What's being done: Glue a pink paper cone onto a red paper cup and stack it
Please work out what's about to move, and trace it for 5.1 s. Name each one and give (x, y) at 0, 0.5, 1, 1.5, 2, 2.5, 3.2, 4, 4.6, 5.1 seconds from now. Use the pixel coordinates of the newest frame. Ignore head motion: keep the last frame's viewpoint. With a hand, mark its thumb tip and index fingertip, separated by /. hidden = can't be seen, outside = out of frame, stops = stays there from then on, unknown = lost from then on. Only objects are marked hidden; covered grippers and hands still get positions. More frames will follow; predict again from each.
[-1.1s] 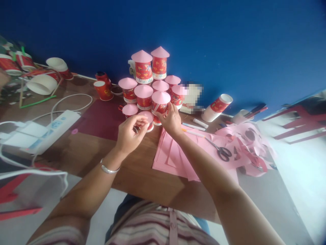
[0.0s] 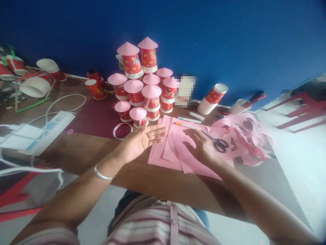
thin roll of tape: (123, 131) (123, 131) (130, 136) (192, 155) (192, 155) (186, 153) (186, 153) (186, 153) (180, 147) (179, 146)
white marker with orange end: (190, 127) (190, 127) (190, 127) (190, 127) (190, 127) (190, 127) (193, 125) (198, 122) (198, 122) (193, 120)
orange marker cap: (178, 124) (178, 124) (178, 124) (178, 124) (178, 124) (178, 124) (180, 120) (184, 115) stops
left hand: (148, 126)/(165, 126) (144, 144)/(150, 135) (134, 148)/(142, 144) (188, 161)/(190, 164) (186, 168)/(180, 171) (172, 133)/(170, 128) (172, 127)/(172, 128) (168, 125)/(171, 122) (168, 152)/(168, 154) (179, 115)/(179, 117)
right hand: (185, 140)/(183, 133) (202, 148)/(198, 145) (206, 152)/(202, 150) (213, 152)/(209, 149) (211, 159)/(206, 158) (199, 141)/(196, 137) unknown

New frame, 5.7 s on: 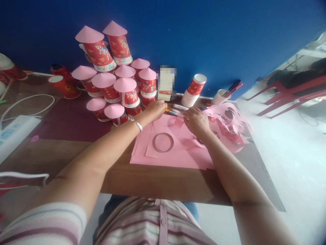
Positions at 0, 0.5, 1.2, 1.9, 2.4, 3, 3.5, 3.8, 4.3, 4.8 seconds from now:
thin roll of tape: (163, 142) (163, 142) (163, 142) (163, 142) (167, 138) (174, 137) (168, 138) stops
white marker with orange end: (177, 114) (178, 113) (179, 115) (185, 137) (171, 155) (178, 153) (177, 150) (197, 125) (197, 120) (190, 124)
orange marker cap: (167, 110) (167, 110) (164, 111) (173, 114) stops
left hand: (162, 109)/(164, 110) (163, 111)/(166, 110) (161, 113)/(165, 112) (161, 122)/(162, 124) (152, 141)/(151, 141) (158, 151)/(155, 156) (154, 153)/(152, 157) (155, 146)/(153, 148) (173, 149)/(179, 140) (175, 171)/(180, 142)
right hand: (186, 116)/(183, 115) (186, 115)/(183, 115) (189, 115)/(185, 112) (184, 133)/(180, 134) (178, 143)/(178, 148) (188, 143)/(182, 148) (181, 144)/(179, 145) (191, 127)/(192, 128) (195, 123)/(200, 121) (190, 127)/(193, 125)

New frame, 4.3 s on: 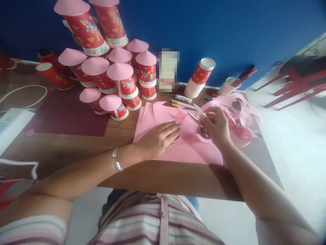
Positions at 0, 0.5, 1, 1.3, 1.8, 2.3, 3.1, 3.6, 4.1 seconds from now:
white marker with orange end: (201, 112) (194, 117) (185, 115) (175, 105) (168, 103) (159, 112) (162, 111) (172, 109) (186, 113)
left hand: (175, 143)/(181, 134) (177, 166)/(182, 136) stops
right hand: (199, 115)/(205, 114) (194, 120)/(196, 117) (185, 115)/(189, 114) (174, 102)/(181, 98) (164, 93)/(168, 99) (150, 105)/(160, 110) (154, 105)/(163, 109) (167, 101)/(172, 106) (185, 107)/(186, 112)

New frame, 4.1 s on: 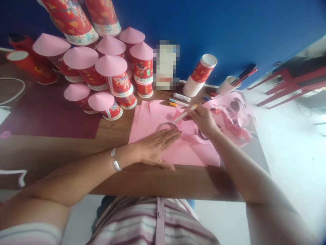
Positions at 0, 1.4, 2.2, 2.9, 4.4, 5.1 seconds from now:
white marker with orange end: (185, 114) (187, 152) (195, 133) (189, 131) (149, 144) (151, 146)
left hand: (174, 171)/(182, 137) (174, 171)/(180, 139) (175, 165)/(180, 141) (166, 140)/(179, 129) (163, 138)/(171, 132) (162, 137)/(169, 133)
right hand: (185, 108)/(185, 112) (187, 152)/(184, 150) (184, 149)/(175, 143) (187, 147)/(174, 144) (147, 151)/(147, 149) (148, 151)/(149, 150)

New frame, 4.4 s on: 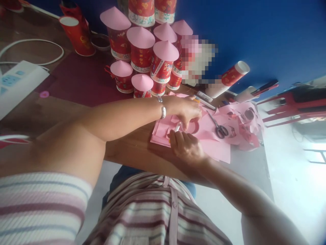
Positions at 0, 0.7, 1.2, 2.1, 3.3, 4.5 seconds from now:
thin roll of tape: (190, 125) (191, 125) (191, 125) hidden (184, 118) (130, 110)
white marker with orange end: (176, 129) (177, 131) (186, 142) (209, 144) (218, 109) (217, 109)
right hand: (173, 134)/(172, 134) (174, 135)/(174, 134) (187, 144)/(184, 146) (208, 144)/(203, 143) (229, 113)/(224, 110) (228, 114)/(223, 113)

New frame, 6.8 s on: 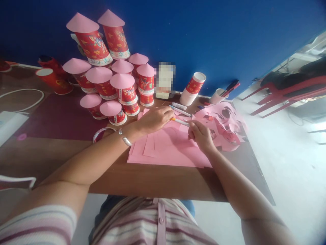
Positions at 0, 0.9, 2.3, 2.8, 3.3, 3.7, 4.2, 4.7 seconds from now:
black-handled scissors: (193, 130) (193, 130) (193, 130) (195, 137) (218, 137) (218, 153) (181, 171) (183, 167)
pink paper sheet with round cutouts: (164, 138) (163, 137) hidden (164, 144) (162, 137) (159, 119) (162, 124) (162, 130)
left hand: (172, 117)/(172, 120) (154, 128)/(151, 123) unknown
right hand: (189, 122)/(184, 126) (185, 132)/(186, 130) (193, 140)/(194, 140) (198, 140)/(197, 137) (213, 140)/(213, 132) (202, 157)/(200, 146) (177, 173)/(171, 161) (178, 165)/(168, 159)

